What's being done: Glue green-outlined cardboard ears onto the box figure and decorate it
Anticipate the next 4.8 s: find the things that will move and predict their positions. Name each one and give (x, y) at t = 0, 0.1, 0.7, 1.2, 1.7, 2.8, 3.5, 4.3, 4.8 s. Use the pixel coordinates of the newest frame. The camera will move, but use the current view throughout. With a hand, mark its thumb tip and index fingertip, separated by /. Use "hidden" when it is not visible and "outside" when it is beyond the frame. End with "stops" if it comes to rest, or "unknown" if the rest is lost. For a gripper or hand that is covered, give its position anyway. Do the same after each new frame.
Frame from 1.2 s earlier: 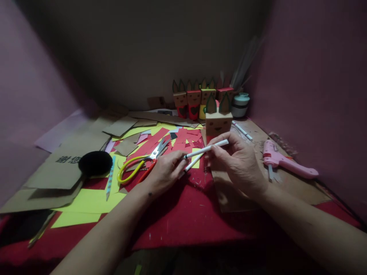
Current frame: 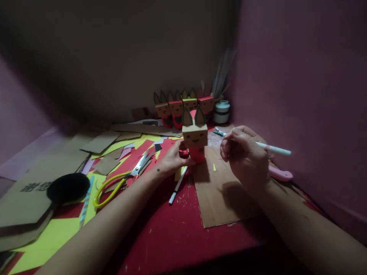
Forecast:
red box figure with cardboard head and green-outlined ears: (196, 141) (195, 141) (179, 125) (173, 129) (178, 132) (181, 133) stops
white green-tipped marker with pink band: (254, 143) (257, 141) (250, 155) (242, 166) (240, 166) (238, 168) (239, 167) (241, 172) (238, 171)
left hand: (194, 162)/(194, 145) (200, 162)/(198, 146) (201, 159)/(199, 152) (197, 165)/(199, 158) (201, 169)/(202, 163) (204, 168)/(202, 160) (205, 170)/(202, 165) (205, 170)/(204, 165) (204, 172)/(203, 160)
right hand: (231, 128)/(230, 140) (234, 127)/(233, 139) (220, 148)/(222, 142) (205, 156)/(206, 153) (204, 156)/(205, 155) (203, 159)/(205, 157) (205, 157)/(207, 154) (205, 162)/(207, 161) (202, 162)/(203, 160)

